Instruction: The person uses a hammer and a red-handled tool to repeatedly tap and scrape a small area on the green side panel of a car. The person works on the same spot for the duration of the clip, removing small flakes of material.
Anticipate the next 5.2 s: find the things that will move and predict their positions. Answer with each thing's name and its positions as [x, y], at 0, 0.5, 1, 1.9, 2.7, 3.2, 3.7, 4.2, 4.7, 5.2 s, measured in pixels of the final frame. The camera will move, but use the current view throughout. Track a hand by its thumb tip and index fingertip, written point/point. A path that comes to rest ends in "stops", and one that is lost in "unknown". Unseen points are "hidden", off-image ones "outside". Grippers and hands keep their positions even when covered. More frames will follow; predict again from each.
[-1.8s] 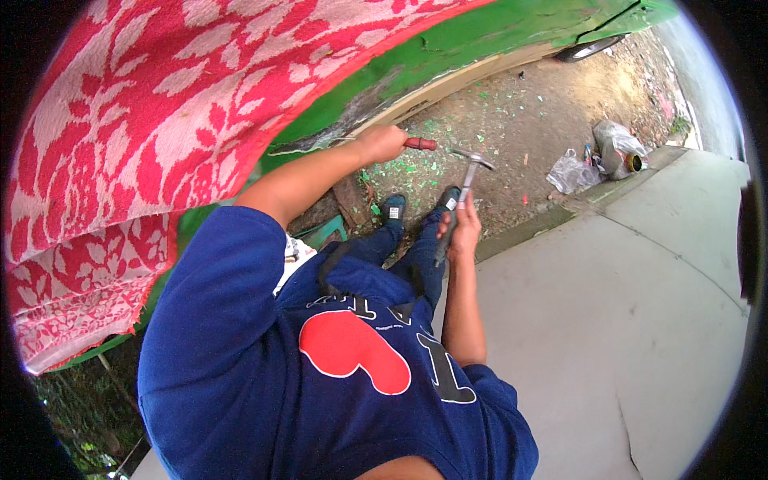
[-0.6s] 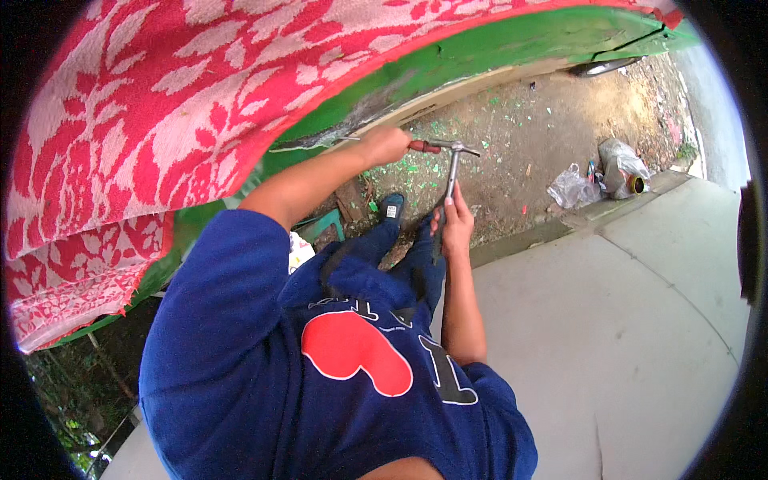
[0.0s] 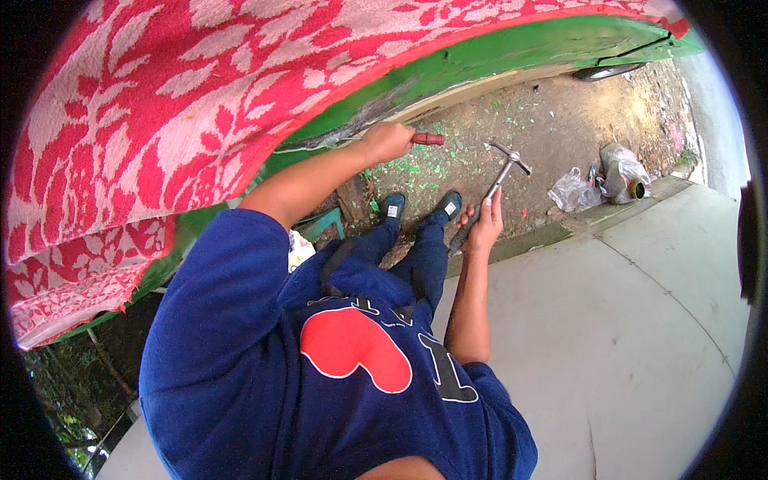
metal hammer with gray grip: [493, 191] [486, 188] [482, 189] [484, 203] [467, 207] [487, 206] [479, 202] [477, 204] [496, 205] [487, 208]
red-handled screwdriver: [418, 138] [417, 140] [417, 150] [419, 151] [419, 153] [420, 149] [418, 152] [418, 149] [418, 157] [419, 157]
left hand: [407, 144]/[404, 141] [406, 144]/[402, 142] [408, 154]/[405, 151] [410, 153]/[408, 152] [409, 154]/[404, 152] [409, 152]/[406, 149] [408, 154]/[406, 151] stops
right hand: [483, 201]/[494, 187] [477, 201]/[485, 187] [476, 202]/[487, 186] [476, 217]/[488, 203] [461, 219]/[472, 203] [477, 217]/[489, 203] [471, 213]/[482, 198] [469, 217]/[481, 202] [488, 215]/[501, 202] [478, 221]/[490, 207]

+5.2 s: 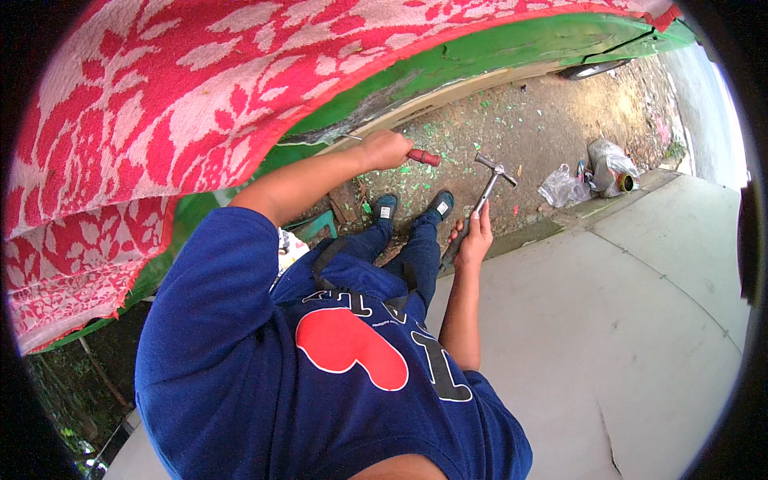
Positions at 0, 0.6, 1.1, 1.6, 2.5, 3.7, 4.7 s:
metal hammer with gray grip: [482, 200] [481, 203] [475, 208] [476, 206] [484, 198] [462, 207] [470, 205]
right hand: [475, 213]/[486, 200] [473, 216]/[484, 203] [461, 220]/[472, 205] [467, 219]/[476, 205] [477, 212]/[487, 197] [454, 216]/[462, 202] [465, 218]/[473, 204]

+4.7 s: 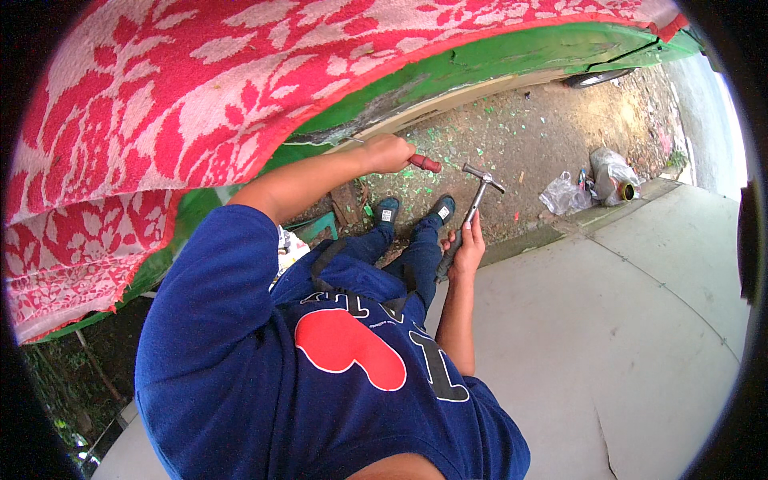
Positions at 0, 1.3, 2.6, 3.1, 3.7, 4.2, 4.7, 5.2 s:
metal hammer with gray grip: [473, 210] [472, 210] [476, 210] [475, 205] [473, 207] [481, 210] [455, 197] [473, 198]
right hand: [467, 223]/[475, 209] [467, 222]/[474, 208] [468, 223]/[476, 208] [467, 218]/[474, 204] [466, 221]/[476, 207] [467, 221]/[476, 207] [449, 212]/[457, 196] [460, 215]/[473, 195]

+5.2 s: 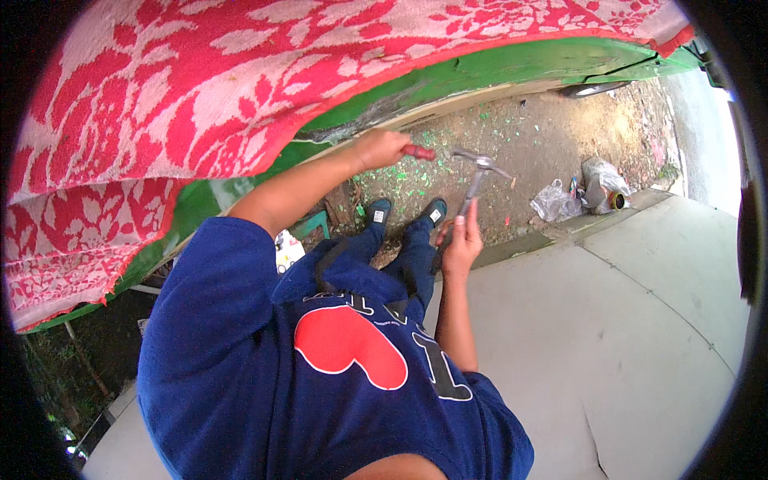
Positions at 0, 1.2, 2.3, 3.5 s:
metal hammer with gray grip: [467, 200] [527, 151] [496, 181] [461, 181]
red-handled screwdriver: [409, 149] [361, 175] [356, 178] [357, 180]
left hand: [402, 152]/[401, 148] [358, 180]/[366, 168] [367, 175]/[355, 174] [366, 173]/[365, 164]
right hand: [454, 217]/[467, 198] [515, 180]/[516, 154] [495, 200]/[499, 206] [465, 198]/[469, 196]

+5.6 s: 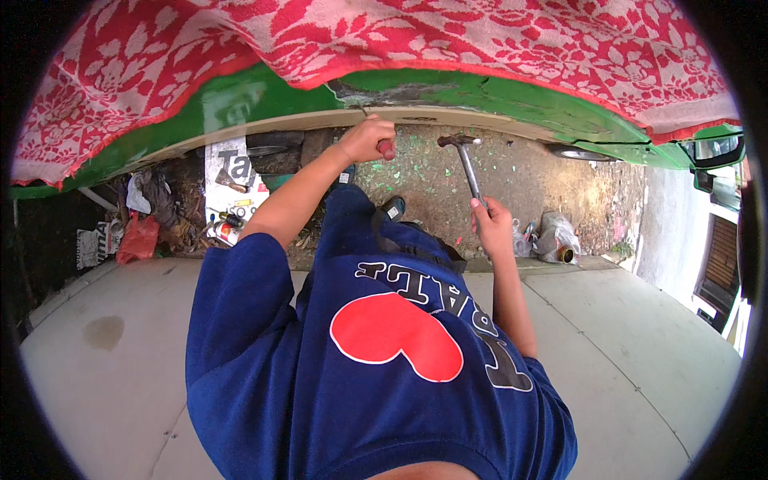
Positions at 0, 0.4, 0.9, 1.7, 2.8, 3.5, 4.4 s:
metal hammer with gray grip: [473, 186] [455, 180] [435, 170] [453, 169] [432, 163] [451, 172] [478, 169]
red-handled screwdriver: [383, 145] [377, 143] [381, 131] [379, 133] [378, 135] [382, 126] [378, 137]
left hand: [391, 148]/[383, 142] [383, 146]/[379, 139] [387, 134]/[382, 128] [386, 138]/[379, 134] [383, 138]/[379, 132] [390, 133]/[381, 127] [393, 141]/[376, 135]
right hand: [473, 201]/[472, 205] [455, 194]/[461, 188] [439, 188]/[443, 182] [452, 183]/[455, 182] [437, 178]/[444, 177] [445, 184]/[449, 182] [477, 185]/[475, 196]

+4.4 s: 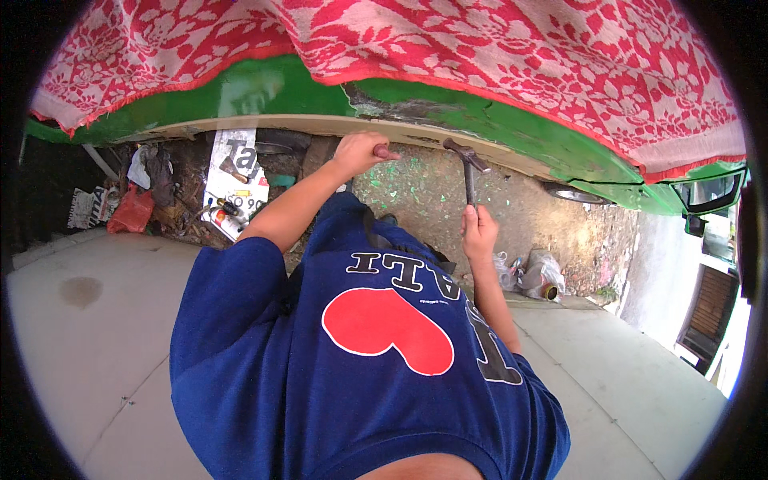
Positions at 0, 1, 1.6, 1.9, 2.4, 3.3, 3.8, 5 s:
metal hammer with gray grip: [470, 192] [459, 201] [465, 201] [475, 205] [475, 216] [451, 225] [443, 225] [432, 202]
red-handled screwdriver: [380, 151] [389, 149] [405, 159] [407, 160] [407, 160] [408, 159] [411, 156] [412, 151]
left hand: [394, 157]/[379, 149] [389, 157]/[397, 149] [405, 165]/[405, 158] [407, 168]/[405, 159] [407, 167]/[404, 158] [405, 163]/[399, 160] [404, 156]/[401, 156] [406, 153]/[404, 151]
right hand: [468, 207]/[465, 218] [455, 215]/[449, 228] [456, 214]/[450, 222] [467, 216]/[459, 221] [466, 224]/[458, 234] [441, 232]/[432, 242] [436, 229]/[423, 230] [435, 215]/[419, 219]

